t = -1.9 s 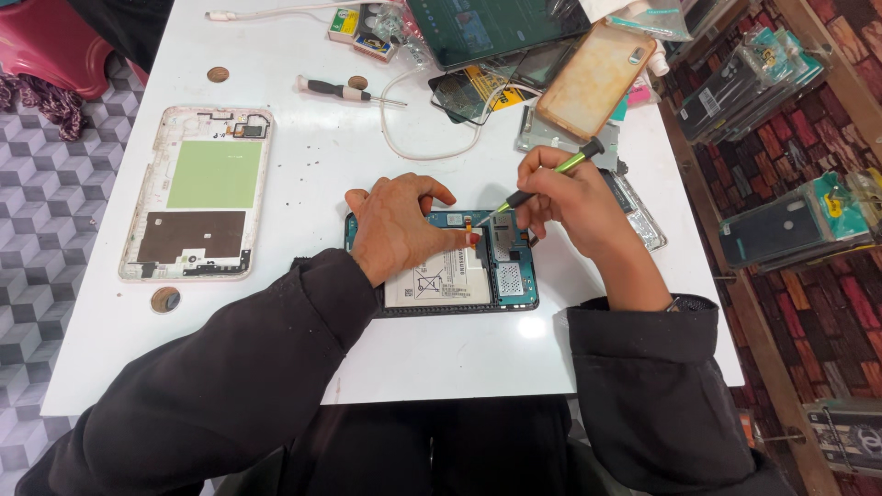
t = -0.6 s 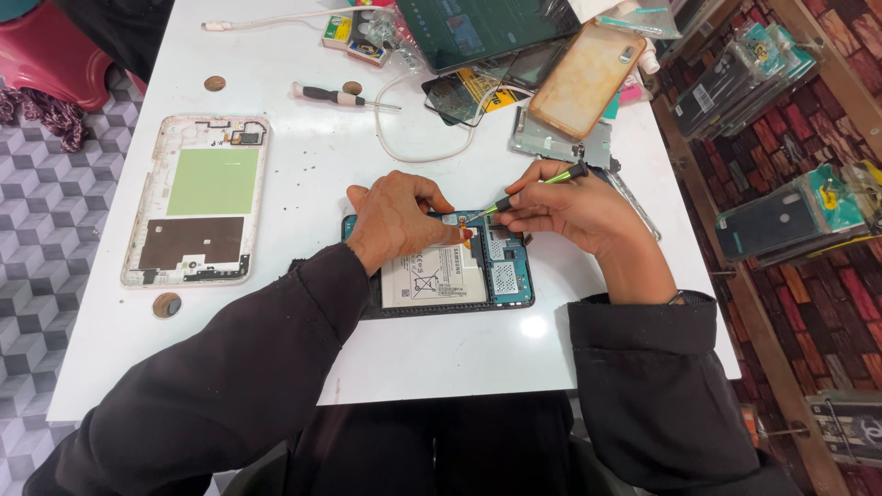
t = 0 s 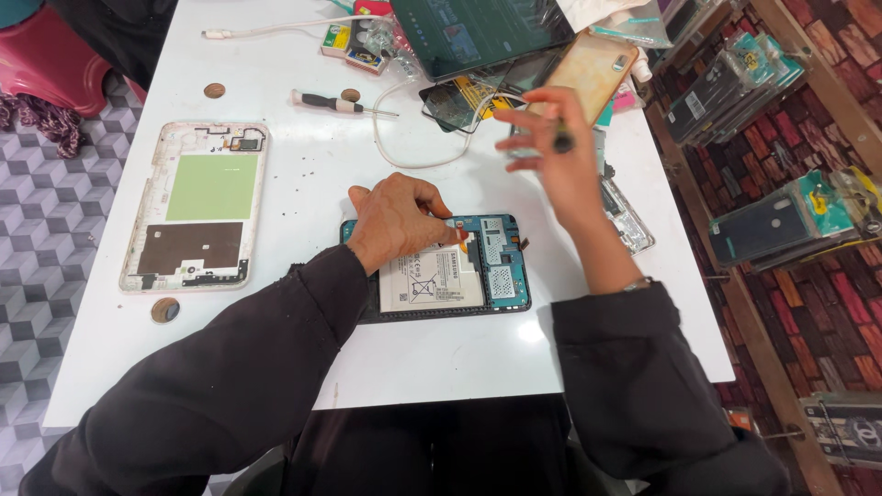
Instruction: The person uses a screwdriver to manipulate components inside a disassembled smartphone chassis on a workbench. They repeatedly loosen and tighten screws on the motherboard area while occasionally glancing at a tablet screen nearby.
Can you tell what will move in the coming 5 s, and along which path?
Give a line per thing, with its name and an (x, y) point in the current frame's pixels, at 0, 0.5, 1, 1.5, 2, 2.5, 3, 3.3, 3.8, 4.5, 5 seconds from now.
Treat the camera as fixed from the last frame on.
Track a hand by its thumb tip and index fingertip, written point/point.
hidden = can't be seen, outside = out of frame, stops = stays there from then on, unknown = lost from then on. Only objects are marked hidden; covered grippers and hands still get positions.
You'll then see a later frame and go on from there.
green and black precision screwdriver: (561, 135) (463, 72) (562, 39) (602, 10) (597, 21) stops
right hand: (547, 111)/(531, 103) (449, 103)/(431, 60) (560, 56)/(559, 23) (595, 29)/(595, 3) (602, 52)/(594, 13) (601, 56)/(592, 22) stops

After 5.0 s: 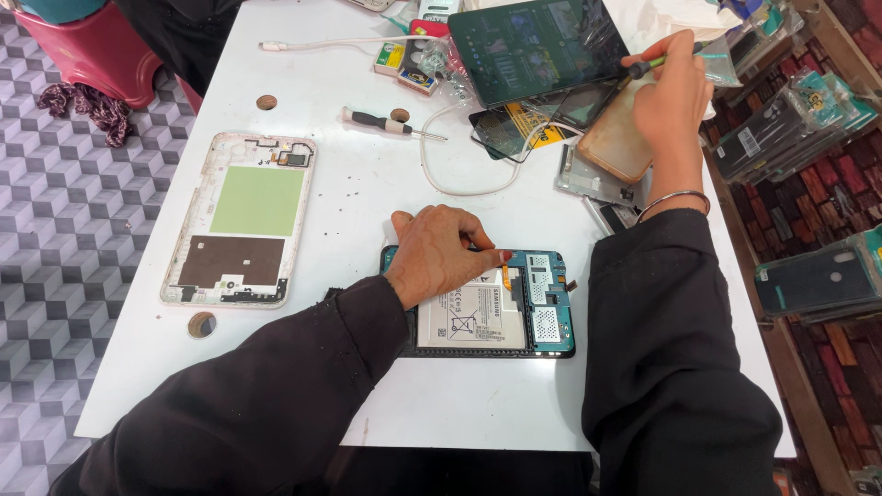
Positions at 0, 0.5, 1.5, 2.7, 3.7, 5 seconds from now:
green and black precision screwdriver: (661, 61) (669, 52) (667, 52) (652, 48) (654, 42) (546, 49)
right hand: (660, 92)/(655, 57) (659, 93)/(653, 53) (652, 91)/(645, 58) (647, 83)/(641, 46) (643, 83)/(637, 40) (559, 78)/(534, 57)

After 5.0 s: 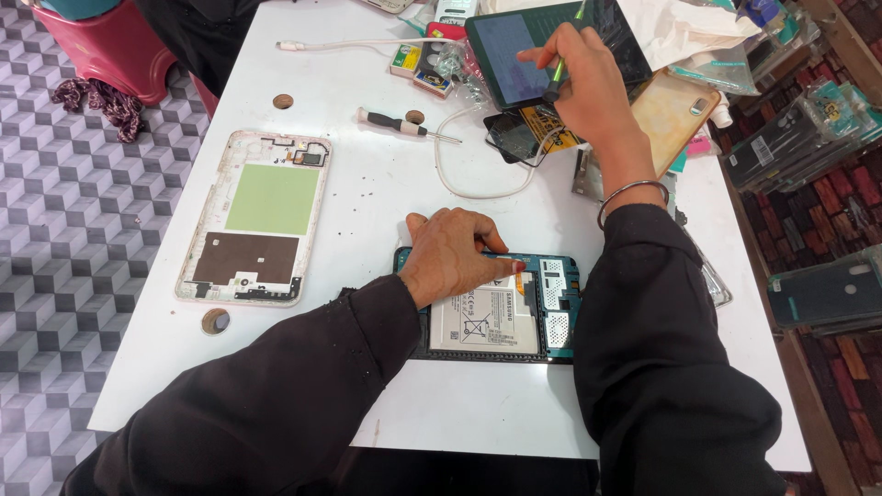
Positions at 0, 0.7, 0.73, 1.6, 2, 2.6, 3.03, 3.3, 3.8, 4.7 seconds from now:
green and black precision screwdriver: (565, 55) (578, 53) (578, 53) (570, 55) (558, 54) (560, 45) (552, 45) (539, 43) (579, 42) (590, 52)
right hand: (577, 85)/(553, 63) (583, 86)/(564, 69) (584, 86)/(564, 69) (573, 86)/(555, 72) (570, 89)/(545, 69) (569, 78)/(548, 53) (566, 80)/(541, 50) (557, 74)/(525, 46) (584, 74)/(564, 53) (582, 66)/(575, 66)

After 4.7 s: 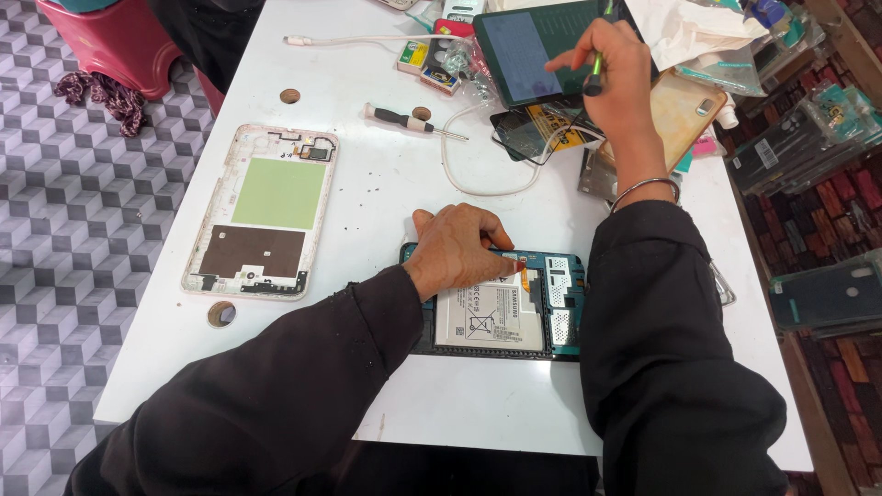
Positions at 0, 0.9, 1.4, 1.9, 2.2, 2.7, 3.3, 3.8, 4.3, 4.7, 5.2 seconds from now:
green and black precision screwdriver: (599, 50) (590, 62) (745, 27) (610, 213) (627, 225) (601, 260) (602, 260) (596, 254) (590, 254) (600, 252) (609, 251)
left hand: (518, 272)/(505, 257) (518, 274)/(506, 257) (510, 270)/(504, 252) (511, 277)/(511, 256) (542, 324)/(549, 266) (548, 347)/(553, 290) (545, 346)/(556, 293) (547, 347)/(550, 281) (549, 346)/(556, 278) (547, 343)/(558, 281) (546, 340)/(560, 287)
right hand: (591, 63)/(584, 63) (587, 85)/(576, 86) (759, 20)/(679, 29) (596, 225)/(607, 192) (623, 224)/(626, 186) (568, 293)/(568, 255) (565, 291)/(571, 264) (561, 292)/(572, 248) (564, 289)/(572, 244) (564, 289)/(585, 249) (571, 290)/(585, 257)

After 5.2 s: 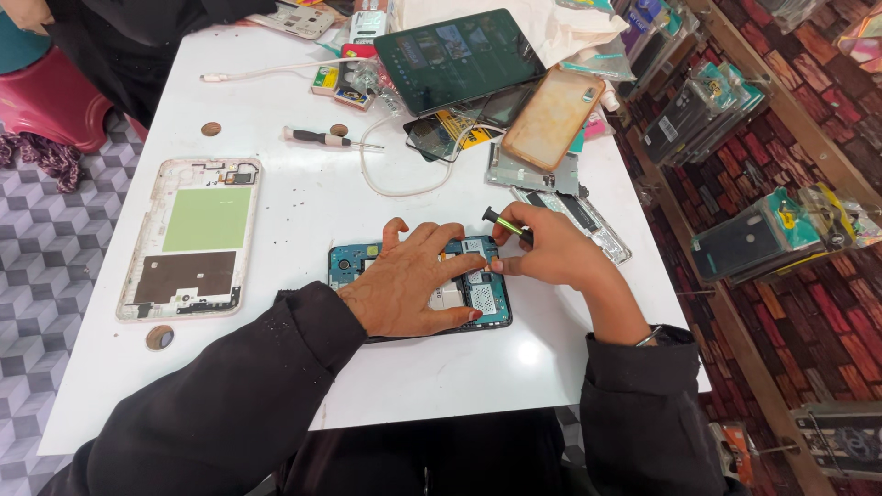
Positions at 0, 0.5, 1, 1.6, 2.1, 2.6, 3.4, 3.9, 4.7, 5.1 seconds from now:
green and black precision screwdriver: (521, 231) (486, 231) (509, 225) (548, 188) (547, 180) (514, 188) (497, 189) (481, 103) (502, 95) (540, 77)
left hand: (471, 320)/(479, 270) (471, 318)/(472, 270) (473, 317)/(478, 261) (477, 328)/(481, 268) (476, 330)/(483, 272) (477, 333)/(476, 280) (477, 329)/(486, 266) (479, 334)/(497, 269) stops
right hand: (493, 272)/(502, 241) (487, 260)/(485, 242) (491, 269)/(492, 237) (541, 151)/(516, 194) (533, 145)/(515, 191) (490, 176)/(490, 168) (482, 184)/(481, 172) (496, 126)/(476, 94) (511, 108)/(495, 81) (531, 64)/(532, 61)

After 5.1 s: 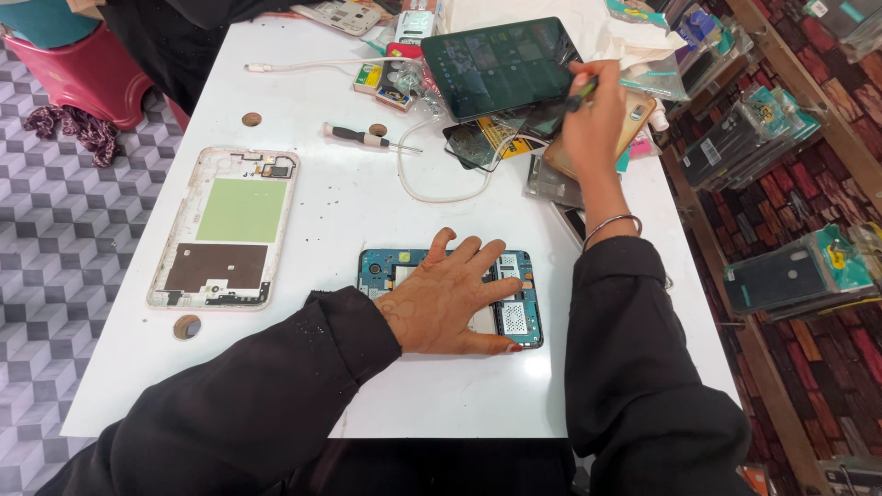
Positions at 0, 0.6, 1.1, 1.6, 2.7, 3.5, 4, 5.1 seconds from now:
green and black precision screwdriver: (587, 90) (600, 92) (583, 96) (591, 90) (580, 98) (561, 102) (608, 116) (595, 215)
left hand: (511, 353)/(514, 293) (512, 354)/(513, 291) (514, 352)/(520, 288) (510, 350)/(522, 288) (513, 353)/(512, 296) (513, 352)/(519, 286) (509, 346)/(519, 287) (493, 351)/(509, 285)
right hand: (579, 76)/(580, 73) (605, 66)/(596, 75) (572, 93)/(569, 88) (581, 92)/(577, 82) (569, 96)/(564, 96) (549, 92)/(540, 94) (594, 98)/(582, 101) (563, 224)/(569, 217)

